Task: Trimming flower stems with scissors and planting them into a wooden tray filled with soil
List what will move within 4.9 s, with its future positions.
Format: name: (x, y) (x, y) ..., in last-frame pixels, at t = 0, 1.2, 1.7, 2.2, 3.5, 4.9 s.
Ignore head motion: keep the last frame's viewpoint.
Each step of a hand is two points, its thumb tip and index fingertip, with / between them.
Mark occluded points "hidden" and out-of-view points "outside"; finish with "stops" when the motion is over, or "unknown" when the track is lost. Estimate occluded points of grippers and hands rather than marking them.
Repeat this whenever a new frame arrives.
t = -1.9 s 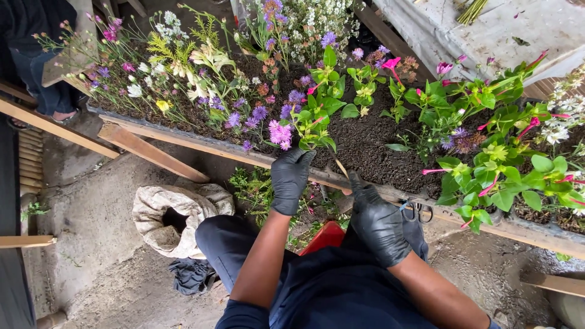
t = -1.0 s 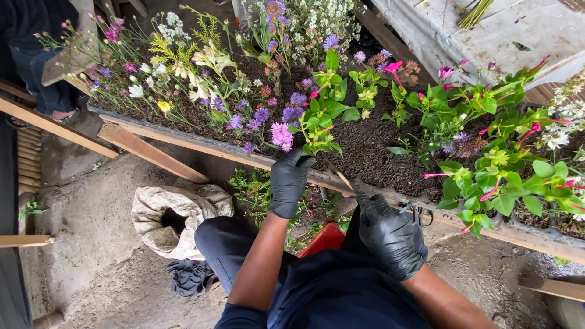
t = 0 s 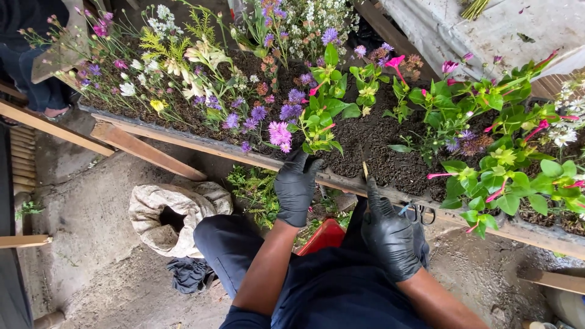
thin wooden stick: (365, 169) (329, 168) (330, 171) (330, 171) (430, 244) (489, 246)
left hand: (321, 159)/(315, 149) (315, 160)/(312, 151) (315, 158)/(313, 151) (316, 155)/(311, 143) (312, 180)/(307, 167) (296, 204)/(295, 195)
right hand: (371, 211)/(370, 181) (353, 209)/(343, 183) (350, 213)/(342, 194) (353, 210)/(344, 184) (441, 281)/(445, 264) (497, 244)/(493, 236)

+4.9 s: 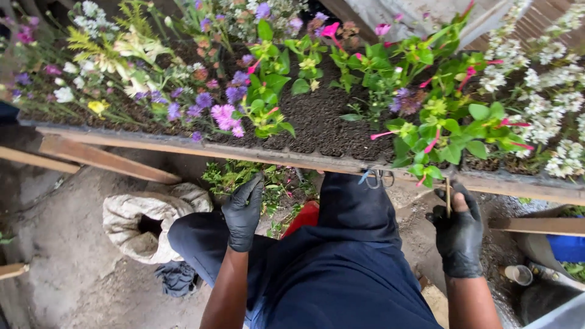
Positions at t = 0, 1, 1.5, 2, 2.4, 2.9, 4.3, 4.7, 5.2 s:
thin wooden stick: (448, 196) (442, 185) hidden hidden hidden hidden hidden hidden hidden
leafy sprig with pink trumpet flower: hidden hidden hidden hidden hidden hidden (223, 173) (197, 168) (159, 189)
left hand: (261, 185)/(257, 176) (165, 200)/(161, 196) (154, 190)/(150, 188) (133, 185)/(127, 182) (125, 191)/(121, 189) (115, 194)/(109, 195) (126, 188)/(121, 187) (148, 198)/(146, 199) (165, 204)/(165, 207)
right hand: (456, 194)/(452, 188) (371, 216)/(370, 223) (266, 199)/(272, 196) (277, 189)/(283, 191) (263, 182)/(259, 180) (238, 192)/(249, 191) (226, 187)/(231, 188) (201, 187)/(204, 189) (172, 212)/(174, 212)

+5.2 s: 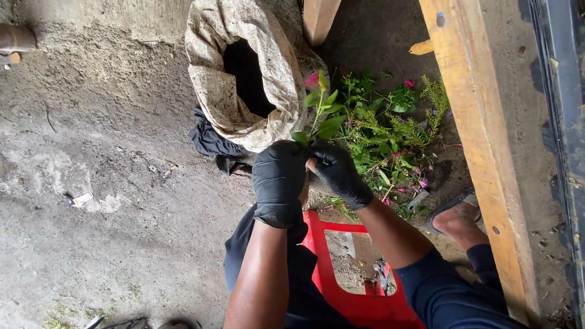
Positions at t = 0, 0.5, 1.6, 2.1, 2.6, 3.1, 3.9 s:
leafy sprig with pink trumpet flower: (320, 106) (296, 93) (308, 90) (310, 92) (312, 89) (309, 91) (336, 90)
leafy green sprig with buds: hidden hidden hidden hidden (349, 109) (369, 104) (381, 126)
left hand: (310, 149)/(304, 145) (303, 138)/(297, 137) (309, 135)/(309, 135) (310, 137)/(310, 138) (314, 136)/(312, 137) (315, 138)/(314, 138) (339, 133)/(330, 128)
right hand: (302, 156)/(304, 158) (351, 129)/(355, 135) (347, 124)/(354, 128) (340, 129)/(348, 127) (346, 126)/(349, 125) (362, 130)/(367, 126) (372, 145)/(376, 145)

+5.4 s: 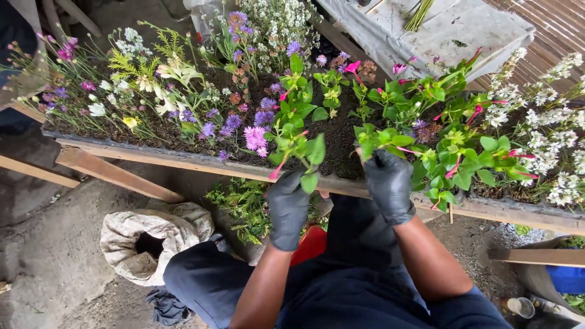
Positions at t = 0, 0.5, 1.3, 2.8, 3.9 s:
leafy sprig with pink trumpet flower: (304, 160) (300, 155) (267, 166) (276, 164) (288, 163)
leafy green sprig with buds: (373, 142) (363, 125) (324, 112) stops
left hand: (317, 174)/(312, 165) (316, 166)/(310, 157) (284, 175)/(279, 170) (295, 175)/(290, 170) (306, 177)/(301, 170)
right hand: (358, 149)/(370, 168) (345, 131)/(350, 137) (324, 128)/(330, 131) (322, 131)/(327, 129) (327, 145)/(327, 136)

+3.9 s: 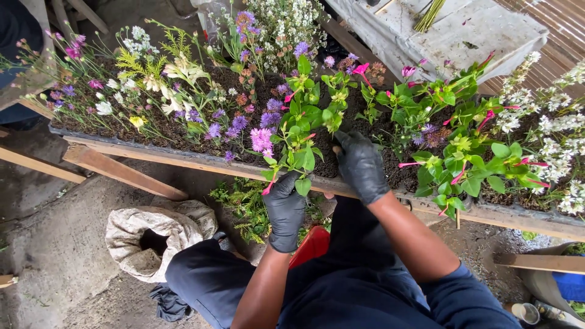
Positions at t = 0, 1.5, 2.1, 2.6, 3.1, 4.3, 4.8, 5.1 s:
leafy sprig with pink trumpet flower: (293, 164) (356, 123) (355, 122) (356, 128) (357, 128) (357, 120) stops
left hand: (312, 178)/(307, 172) (341, 146)/(349, 133) (346, 142)/(353, 135) (360, 141)/(355, 132) (354, 143)/(353, 138) (355, 138)/(355, 134) (344, 144)/(351, 133) (344, 146)/(353, 135)
right hand: (333, 147)/(333, 138) (366, 240)/(358, 228) (364, 240)/(357, 228) stops

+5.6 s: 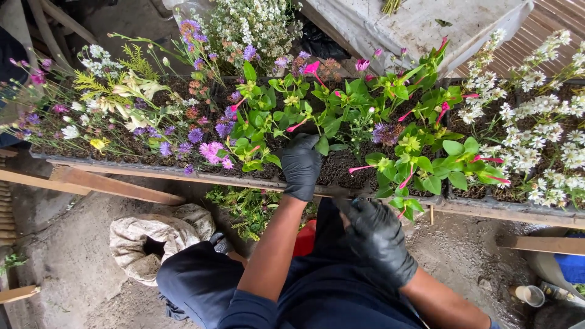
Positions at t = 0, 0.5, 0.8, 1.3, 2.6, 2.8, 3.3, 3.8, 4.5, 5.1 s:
left hand: (318, 145)/(322, 135) (320, 145)/(328, 135) (327, 145)/(328, 132) (328, 145)/(321, 131) (313, 175)/(308, 151) (306, 214)/(303, 194) (279, 215)/(277, 203) (307, 168)/(296, 170) (302, 163)/(293, 160) (292, 164)/(286, 166)
right hand: (344, 215)/(336, 199) (341, 175)/(342, 154) (343, 174)/(345, 161) (328, 165)/(342, 151) (337, 198)/(334, 176) (321, 218)/(321, 209) (293, 229)/(286, 220) (306, 182)/(310, 176) (295, 156)/(297, 144) (294, 159)/(294, 140)

